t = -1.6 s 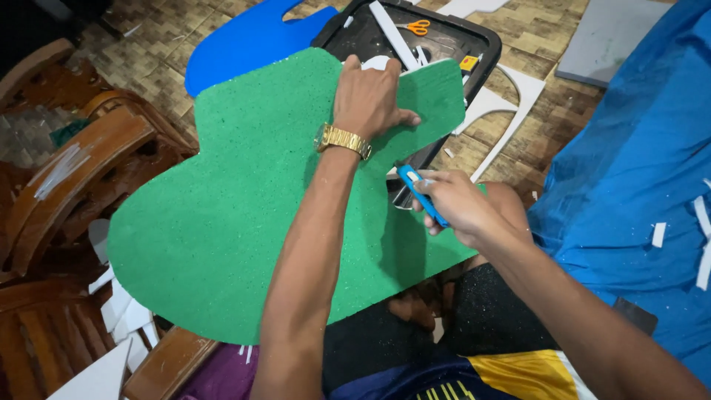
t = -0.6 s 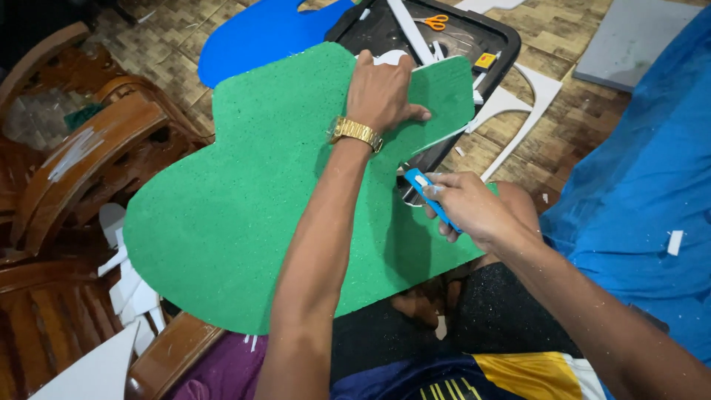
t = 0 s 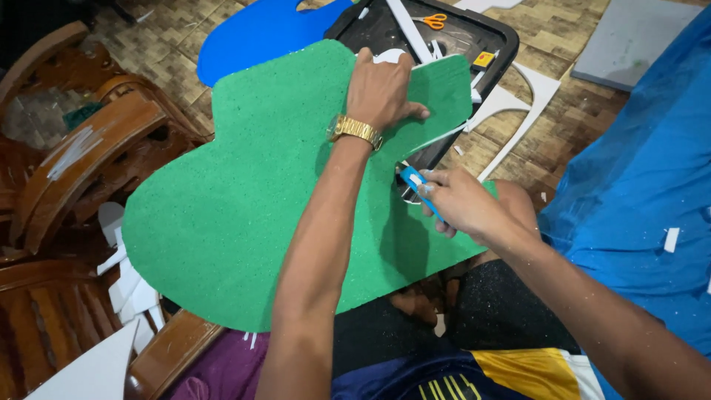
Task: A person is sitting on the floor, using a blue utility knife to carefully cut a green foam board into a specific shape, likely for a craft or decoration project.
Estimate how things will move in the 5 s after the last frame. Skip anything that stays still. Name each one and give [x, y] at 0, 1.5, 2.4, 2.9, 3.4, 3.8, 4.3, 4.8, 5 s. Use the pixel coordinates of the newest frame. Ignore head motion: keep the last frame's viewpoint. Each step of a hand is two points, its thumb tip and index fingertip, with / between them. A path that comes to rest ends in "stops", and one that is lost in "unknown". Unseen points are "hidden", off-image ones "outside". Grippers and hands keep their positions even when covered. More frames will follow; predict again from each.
green foam board cutout: [295, 187] [296, 184] [298, 182] [297, 184] [304, 188] [322, 195] [311, 137] [327, 120] [328, 123]
blue utility knife: [421, 190] [411, 181] [410, 182] [400, 188] [398, 184] [397, 178] [409, 175] [414, 190] [418, 194]
left hand: [426, 115]/[400, 77] [425, 114]/[400, 73] [426, 114]/[402, 73] [425, 116]/[403, 72] [412, 252]/[410, 271] [387, 254]/[381, 251] [328, 208]/[311, 206] [332, 215]/[320, 214] [328, 212]/[315, 210]
right hand: [426, 188]/[415, 188] [421, 187]/[415, 175] [417, 195]/[424, 205] [412, 206]/[414, 196] [401, 205]/[410, 205] [402, 186]/[400, 185] [404, 170]/[406, 162] [417, 189]/[417, 178] [421, 202]/[420, 189]

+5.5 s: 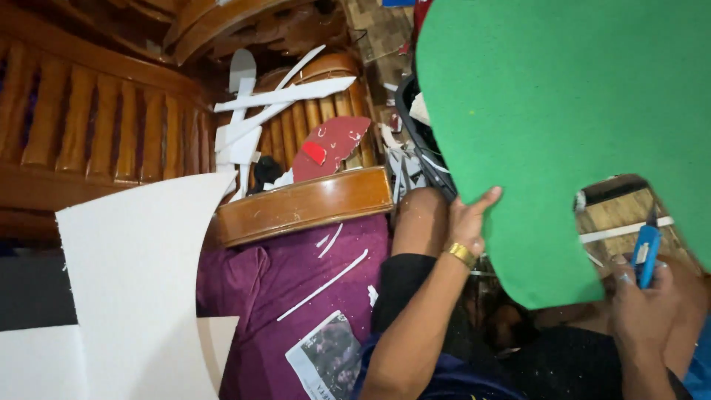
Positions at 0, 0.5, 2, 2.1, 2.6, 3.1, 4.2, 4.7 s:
green foam board cutout: [567, 100] [596, 108] [534, 115] [541, 117] [538, 131] [545, 103] [566, 106] [585, 96]
blue utility knife: [647, 251] [661, 241] [555, 243] [555, 243] [556, 247] [562, 247] [596, 255] [609, 268]
left hand: [496, 194]/[490, 187] [512, 203]/[508, 198] [474, 191]/[470, 184] [475, 193]/[469, 184] [483, 205]/[485, 201] [494, 206]/[486, 192] [490, 208]/[483, 189] [493, 204]/[478, 183]
right hand: [621, 269]/[627, 268] [637, 250]/[657, 234] [548, 253]/[545, 251] [549, 253]/[545, 249] [547, 253]/[544, 241] [553, 253]/[553, 242] [582, 266]/[586, 258] [617, 258]/[607, 254]

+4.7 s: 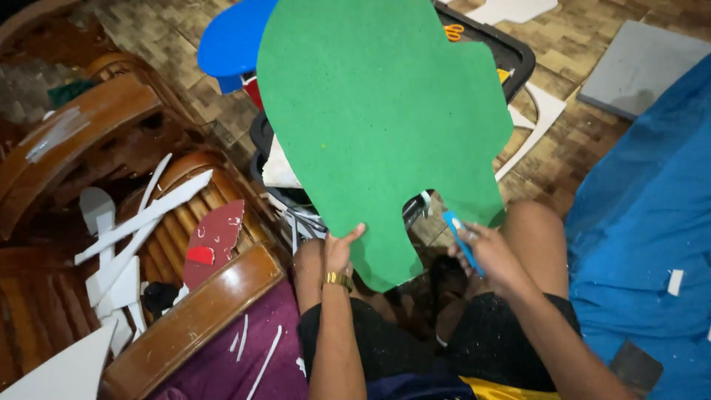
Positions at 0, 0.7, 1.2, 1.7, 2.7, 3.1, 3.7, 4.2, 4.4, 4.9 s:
green foam board cutout: [383, 117] [392, 119] [393, 121] [401, 121] [405, 125] [405, 123] [410, 124] [408, 123] [412, 124] [402, 127]
blue utility knife: [461, 239] [451, 220] [450, 219] [450, 221] [446, 224] [449, 224] [447, 231] [440, 227] [442, 231] [461, 242]
left hand: [364, 227]/[347, 214] [366, 229]/[351, 214] [366, 230]/[352, 214] [371, 230]/[358, 215] [374, 228]/[360, 214] [372, 229]/[359, 214] [373, 229]/[361, 214] [375, 229]/[363, 215] [375, 229]/[363, 215] [371, 228]/[357, 214]
right hand: [460, 230]/[456, 227] [452, 209]/[447, 216] [448, 207]/[445, 213] [446, 209]/[443, 217] [441, 213]/[438, 216] [446, 214]/[441, 218] [445, 220]/[446, 219] [437, 218]/[442, 216] [437, 223]/[442, 219] [467, 255]/[465, 242]

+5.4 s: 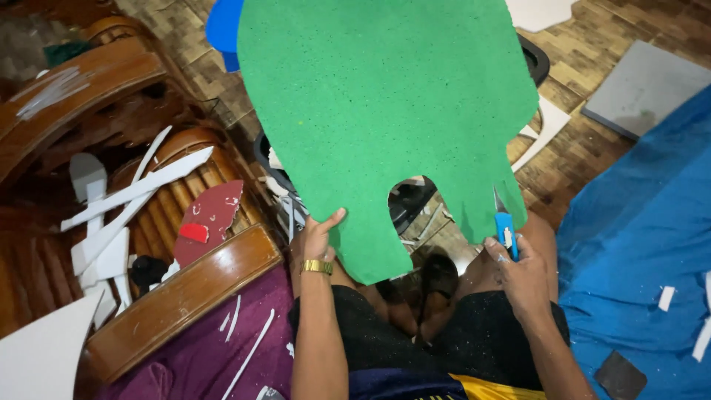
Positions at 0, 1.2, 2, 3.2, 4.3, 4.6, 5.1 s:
green foam board cutout: [387, 102] [395, 110] [399, 108] [397, 110] [404, 105] stops
blue utility knife: [505, 231] [463, 227] [460, 215] [442, 215] [441, 211] [434, 210] [434, 209]
left hand: [342, 211]/[328, 197] [350, 213]/[338, 199] [354, 213]/[340, 197] [354, 211]/[339, 196] [356, 211]/[343, 195] stops
right hand: [490, 242]/[495, 252] [453, 210]/[449, 222] [448, 202]/[448, 214] [439, 204]/[438, 205] [436, 201]/[432, 206] stops

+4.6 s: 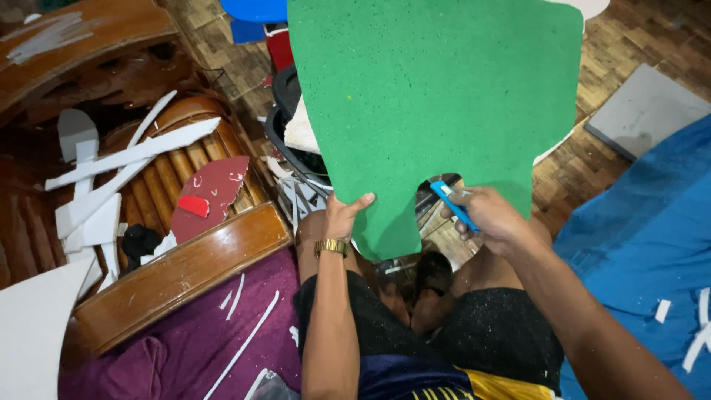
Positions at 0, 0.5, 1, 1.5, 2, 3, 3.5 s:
blue utility knife: [454, 206] [456, 204] [448, 204] [447, 206] [436, 199] [428, 204] [423, 209]
right hand: [454, 197]/[447, 202] [454, 196]/[449, 201] [448, 195]/[444, 196] [448, 198]/[446, 197] [442, 204]/[437, 201] [432, 217]/[435, 213] [430, 228]/[431, 218]

